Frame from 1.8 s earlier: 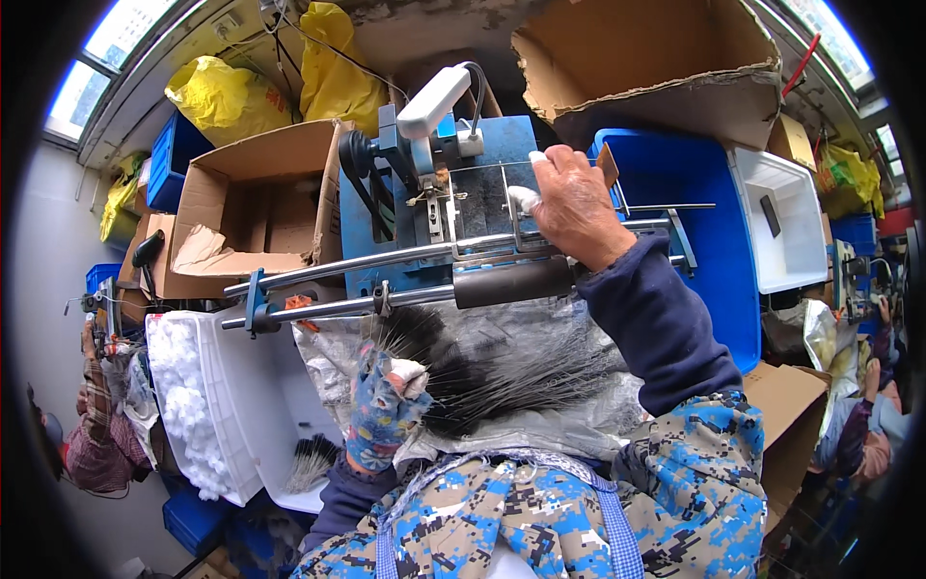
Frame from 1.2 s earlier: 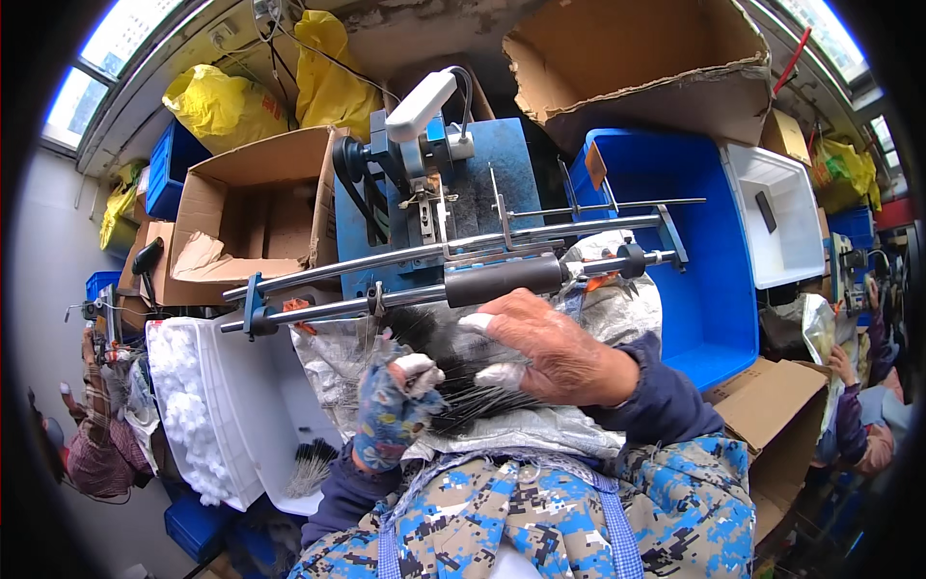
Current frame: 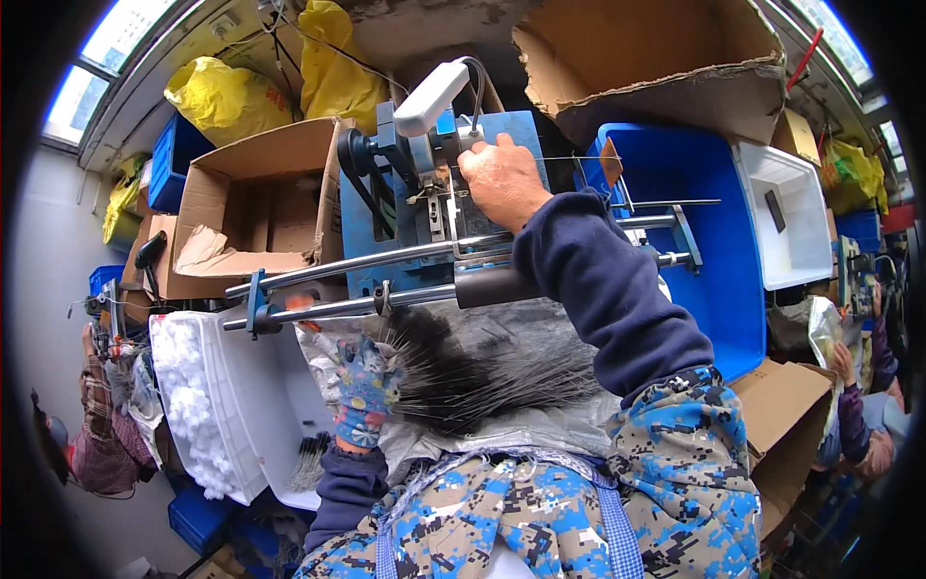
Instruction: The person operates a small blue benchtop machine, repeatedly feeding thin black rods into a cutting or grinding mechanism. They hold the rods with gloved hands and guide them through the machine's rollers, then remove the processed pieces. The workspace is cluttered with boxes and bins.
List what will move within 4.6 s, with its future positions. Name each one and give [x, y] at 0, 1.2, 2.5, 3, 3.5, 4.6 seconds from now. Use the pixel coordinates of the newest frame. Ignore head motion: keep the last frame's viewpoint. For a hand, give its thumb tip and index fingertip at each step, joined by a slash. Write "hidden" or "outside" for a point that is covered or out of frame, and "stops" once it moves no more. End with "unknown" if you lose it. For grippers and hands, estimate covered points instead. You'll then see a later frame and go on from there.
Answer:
thin wire brush with black bristles: hidden hidden hidden [431, 369] [527, 161] [526, 158]
left hand: [395, 373]/[384, 348] [441, 384]/[443, 368] [424, 392]/[415, 371] [467, 391]/[455, 367] [395, 365]/[373, 335] [423, 380]/[422, 359]
right hand: [473, 179]/[472, 174] [500, 218]/[515, 166] [560, 177]/[553, 176] [447, 395]/[426, 379] [483, 173]/[480, 169] [475, 174]/[477, 165]

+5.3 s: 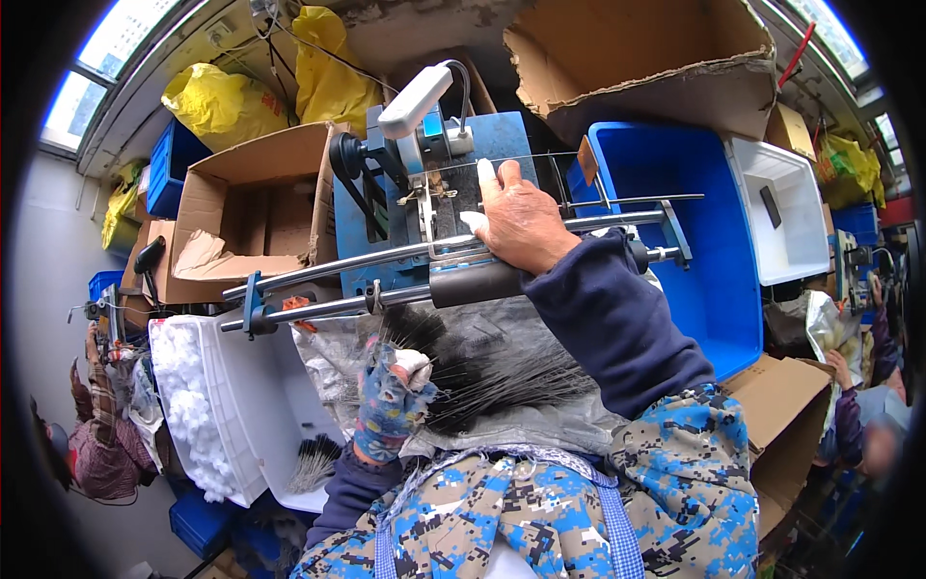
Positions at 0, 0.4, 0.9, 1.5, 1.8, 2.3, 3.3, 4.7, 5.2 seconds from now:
sliding carriage with dark cylindrical grip: [486, 282] [433, 290] [502, 279] stops
thin wire brush with black bristles: [502, 158] [461, 163] [512, 158] hidden hidden hidden hidden hidden hidden
thin wire brush with black bristles: hidden hidden hidden [405, 361] [519, 296] [518, 161] [520, 156] [512, 157] [524, 185]
left hand: [425, 377]/[425, 362] [418, 379]/[417, 363] [413, 375]/[412, 360] [414, 373]/[408, 360] [456, 383]/[445, 358] [398, 379]/[373, 342] [410, 375]/[404, 353] [417, 383]/[415, 367] [420, 399]/[404, 373]
right hand: [473, 218]/[491, 169] [426, 229]/[446, 173] [528, 168]/[529, 149] [556, 351]/[552, 323] [508, 324]/[486, 319] [471, 176]/[469, 168] [476, 173]/[474, 163] [503, 212]/[514, 177] [568, 201]/[563, 201]

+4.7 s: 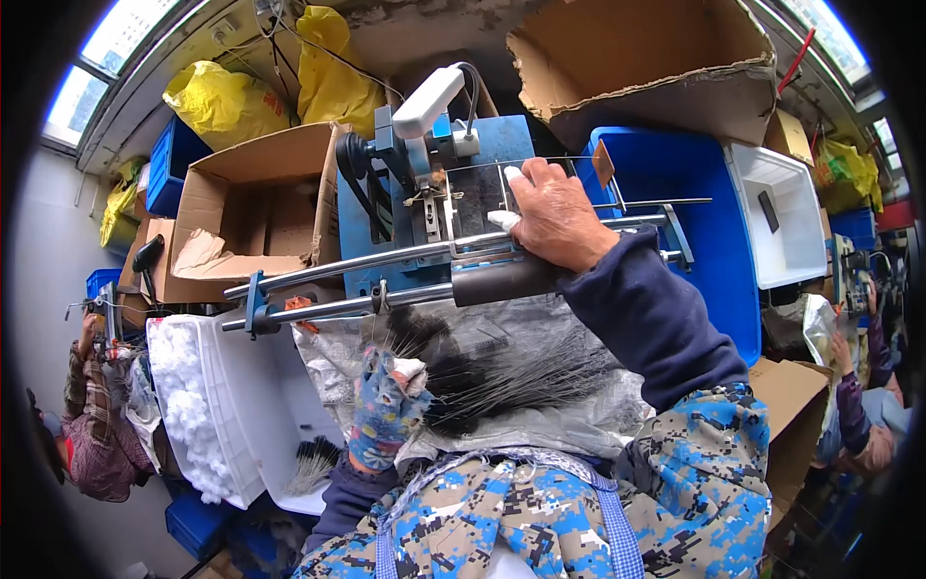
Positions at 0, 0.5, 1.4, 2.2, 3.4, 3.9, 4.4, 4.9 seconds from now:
sliding carriage with dark cylindrical grip: [509, 281] [511, 282] [511, 282] [511, 282] [513, 281] [474, 286] [507, 282] [511, 281]
thin wire brush with black bristles: [521, 161] [532, 188] hidden hidden hidden hidden hidden hidden
thin wire brush with black bristles: hidden hidden [508, 167] [526, 161] [526, 160] [493, 163] [519, 161] [525, 172]
left hand: [422, 384]/[421, 367] [424, 400]/[410, 373] [405, 380]/[385, 344] [405, 384]/[400, 359] [445, 386]/[445, 376] [443, 385]/[442, 378] [417, 388]/[412, 380] [383, 392]/[371, 378]
right hand: [510, 214]/[522, 180] [575, 205]/[570, 205] [493, 182]/[485, 177] [474, 177]/[472, 173] [499, 219]/[515, 171] [456, 219]/[478, 169] [493, 218]/[508, 179] [554, 188]/[547, 189]

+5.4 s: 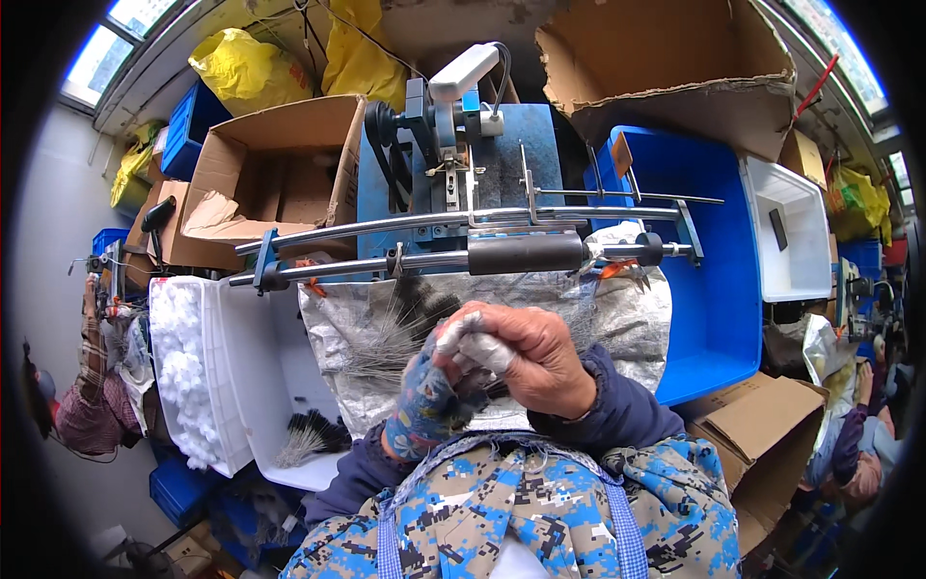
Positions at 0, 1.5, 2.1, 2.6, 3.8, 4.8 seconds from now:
sliding carriage with dark cylindrical grip: [525, 253] [525, 253] [525, 253] [525, 253] [525, 253] [465, 260]
thin wire brush with black bristles: [460, 345] [546, 149] [546, 149] [544, 150] [542, 145] [497, 143]
left hand: [478, 369]/[468, 340] [410, 355]/[409, 329] [422, 363]/[418, 338] [431, 358]/[431, 339] [448, 358]/[451, 343] [442, 360]/[445, 349]
right hand: [476, 342]/[456, 328] [495, 160]/[491, 156] [496, 159]/[492, 156] [495, 158]/[491, 153] [491, 155]/[491, 151] [454, 196]/[480, 148]

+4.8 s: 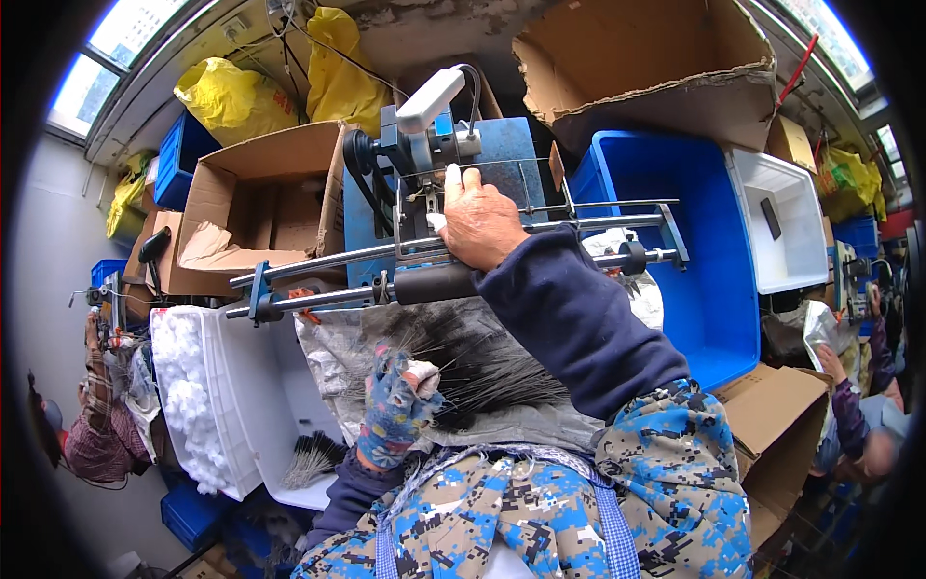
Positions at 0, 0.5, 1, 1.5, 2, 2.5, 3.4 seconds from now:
sliding carriage with dark cylindrical grip: [450, 282] [506, 276] stops
thin wire brush with black bristles: [475, 164] [514, 162] hidden hidden hidden hidden hidden
thin wire brush with black bristles: hidden hidden [369, 351] [512, 169] [522, 162] stops
left hand: [435, 380]/[436, 370] [419, 381]/[416, 367] [374, 364]/[367, 352] [420, 369]/[409, 340] [405, 368]/[406, 348] [409, 368]/[413, 348] [413, 363]/[414, 346]
right hand: [436, 219]/[458, 170] [524, 185]/[528, 156] [540, 336]/[525, 319] [505, 186]/[494, 174] [472, 177]/[469, 173] stops

